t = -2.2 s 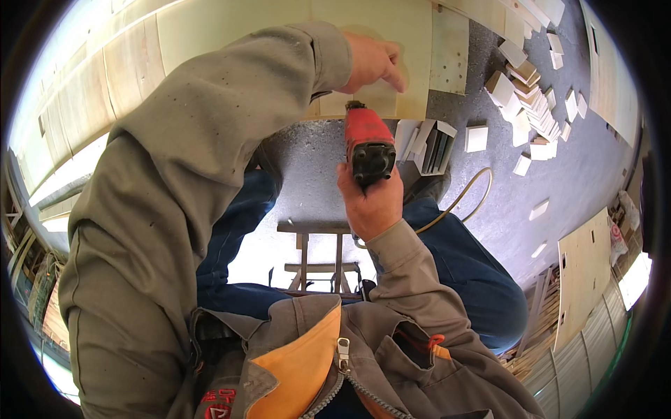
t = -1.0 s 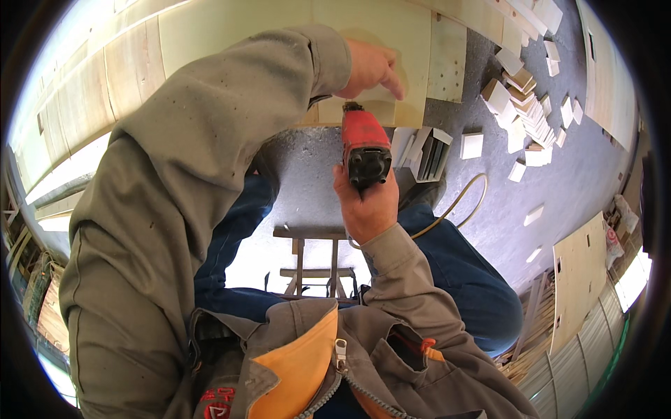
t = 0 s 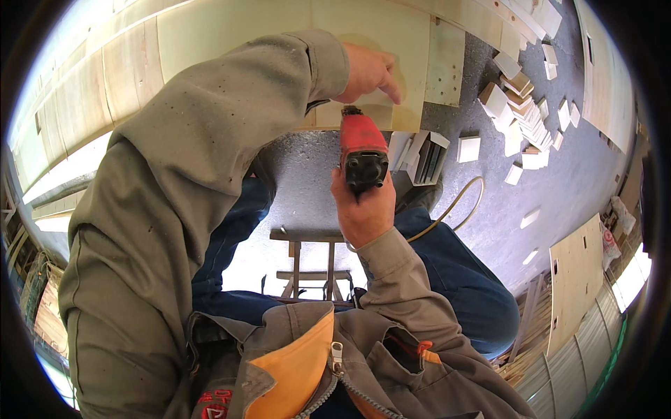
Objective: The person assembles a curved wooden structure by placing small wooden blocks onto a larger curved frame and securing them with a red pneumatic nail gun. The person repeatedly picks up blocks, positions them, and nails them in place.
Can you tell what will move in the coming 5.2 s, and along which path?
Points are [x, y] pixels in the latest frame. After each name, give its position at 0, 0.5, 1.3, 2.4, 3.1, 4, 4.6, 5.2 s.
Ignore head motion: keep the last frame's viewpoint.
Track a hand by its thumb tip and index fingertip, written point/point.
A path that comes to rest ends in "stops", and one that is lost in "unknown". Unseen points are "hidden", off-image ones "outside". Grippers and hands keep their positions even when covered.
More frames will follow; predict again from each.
red pneumatic nail gun: [363, 150] [365, 152] [380, 148] [374, 144] [369, 143] [366, 136] [389, 158] [480, 226]
left hand: [346, 86]/[393, 101] [350, 84]/[403, 94] [293, 126]/[318, 79] [292, 125]/[318, 80] [292, 125]/[315, 82] [289, 128]/[315, 82] [292, 127]/[315, 81] [272, 126]/[311, 70]
right hand: [330, 180]/[348, 157] [332, 181]/[349, 161] [351, 169]/[356, 155] [343, 171]/[356, 155] [337, 170]/[352, 153] [333, 165]/[350, 147] [358, 180]/[364, 158] [448, 239]/[451, 216]

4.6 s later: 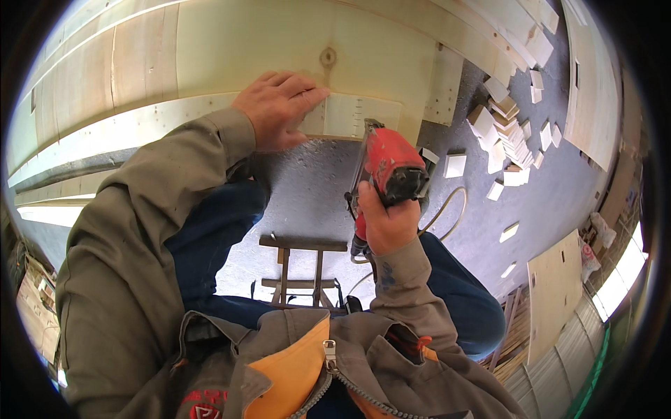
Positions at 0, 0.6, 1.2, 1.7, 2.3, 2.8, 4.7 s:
red pneumatic nail gun: [391, 168] [471, 231] [460, 221] [454, 205] [384, 176] [377, 178] [370, 132]
long wooden strip with nailed end block: [152, 120] [152, 120] [56, 181] [122, 115] [131, 120] [145, 109] [164, 97]
left hand: [298, 133]/[327, 91] [278, 131]/[322, 80] [268, 111]/[292, 99] [270, 96]/[298, 69] [273, 141]/[300, 101] [273, 141]/[310, 104] [278, 129]/[312, 112]
right hand: [362, 187]/[368, 167] [444, 242]/[445, 222] [436, 233]/[436, 214] [429, 215]/[428, 199] [357, 200]/[369, 181] [350, 202]/[363, 184] [337, 159]/[350, 141]

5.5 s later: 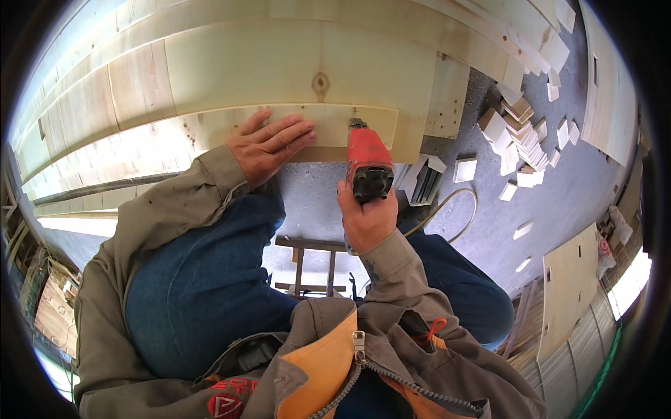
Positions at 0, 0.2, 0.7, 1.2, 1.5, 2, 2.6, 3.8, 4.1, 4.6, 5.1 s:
red pneumatic nail gun: [369, 163] [367, 163] [366, 164] [364, 172] [364, 171] [366, 179] [363, 179] [363, 186] [362, 186] [353, 201] [376, 214]
right hand: [337, 191]/[351, 170] [337, 191]/[351, 170] [336, 193]/[349, 172] [335, 200]/[350, 177] [335, 198]/[350, 175] [336, 206]/[350, 185] [335, 206]/[350, 183] [333, 213]/[350, 190] [333, 212]/[348, 190] [330, 229]/[340, 209] [349, 239]/[359, 220]

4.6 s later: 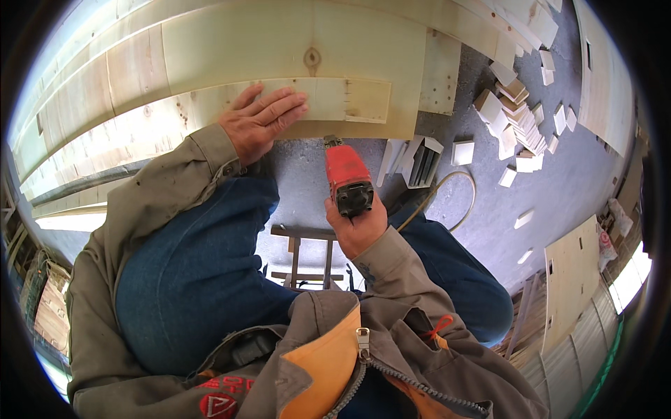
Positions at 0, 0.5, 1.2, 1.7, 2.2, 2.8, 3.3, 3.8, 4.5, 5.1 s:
red pneumatic nail gun: [348, 178] [379, 225] [391, 238] [362, 203] [353, 175] [353, 172] [350, 171] [423, 219] [523, 234] [470, 200]
long wooden strip with nailed end block: [166, 117] [166, 117] [135, 131] [142, 130] [147, 125] [147, 125] [147, 125] [147, 125] [134, 129] [136, 117]
left hand: [266, 125]/[303, 108] [269, 132]/[303, 101] [252, 114]/[259, 73] [252, 114]/[261, 73] [253, 113]/[262, 76] [252, 115]/[261, 77] [252, 114]/[262, 75] [252, 113]/[263, 74] [249, 112]/[256, 68] [202, 124]/[218, 84]
right hand: [325, 207]/[335, 186] [345, 218]/[355, 199] [362, 211]/[369, 202] [340, 188]/[352, 173] [331, 172]/[345, 156] [333, 171]/[346, 154] [334, 167]/[344, 153] [409, 185]/[408, 178] [506, 226]/[512, 225] [445, 194]/[457, 197]

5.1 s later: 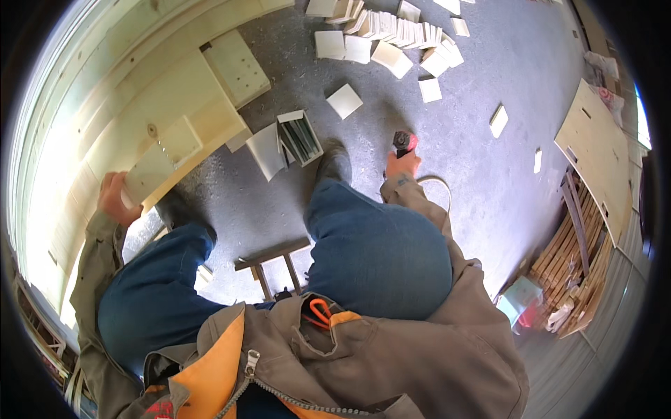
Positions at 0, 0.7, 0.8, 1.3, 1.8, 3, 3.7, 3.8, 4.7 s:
red pneumatic nail gun: [404, 144] [386, 163] stops
long wooden strip with nailed end block: [103, 215] [83, 274] [75, 295] [73, 348] [100, 407] [89, 365] [95, 368] [94, 366] [116, 348]
left hand: [134, 202]/[128, 173] [123, 213]/[109, 192] [113, 219]/[97, 200] [78, 326]/[58, 341] unknown
right hand: [393, 156]/[410, 153] [436, 109]/[453, 96] [452, 84]/[471, 62] unknown

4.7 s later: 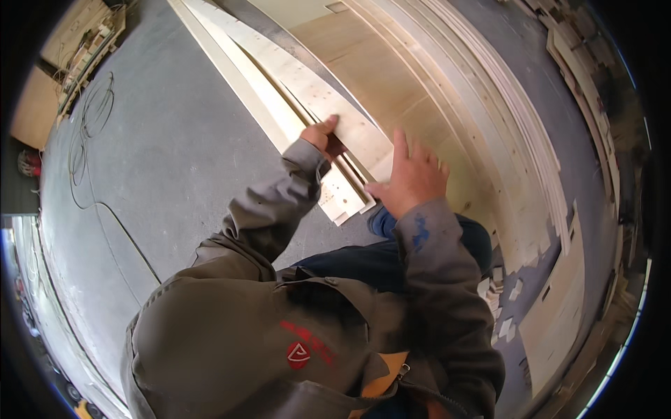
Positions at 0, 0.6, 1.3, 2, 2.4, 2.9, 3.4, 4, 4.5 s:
long wooden strip with nailed end block: [294, 79] [285, 123] [275, 49] stops
long pale wooden strip: hidden hidden [474, 114] [474, 114] [475, 106] [453, 100] [431, 96] [403, 104] [390, 103]
left hand: [332, 117]/[339, 122] [295, 155]/[298, 162] [312, 167]/[302, 162] [486, 149]/[505, 146] [493, 152]/[501, 149] [468, 170]/[478, 166] [443, 183]/[460, 179] [425, 193]/[442, 188] [413, 177]/[428, 172]
right hand: [380, 184]/[407, 133] [506, 246]/[524, 235] [491, 290]/[507, 286] [485, 318]/[500, 307] [488, 309]/[495, 302] [492, 312]/[513, 305] [465, 297]/[489, 282] [450, 294]/[466, 284] [450, 276]/[465, 264]

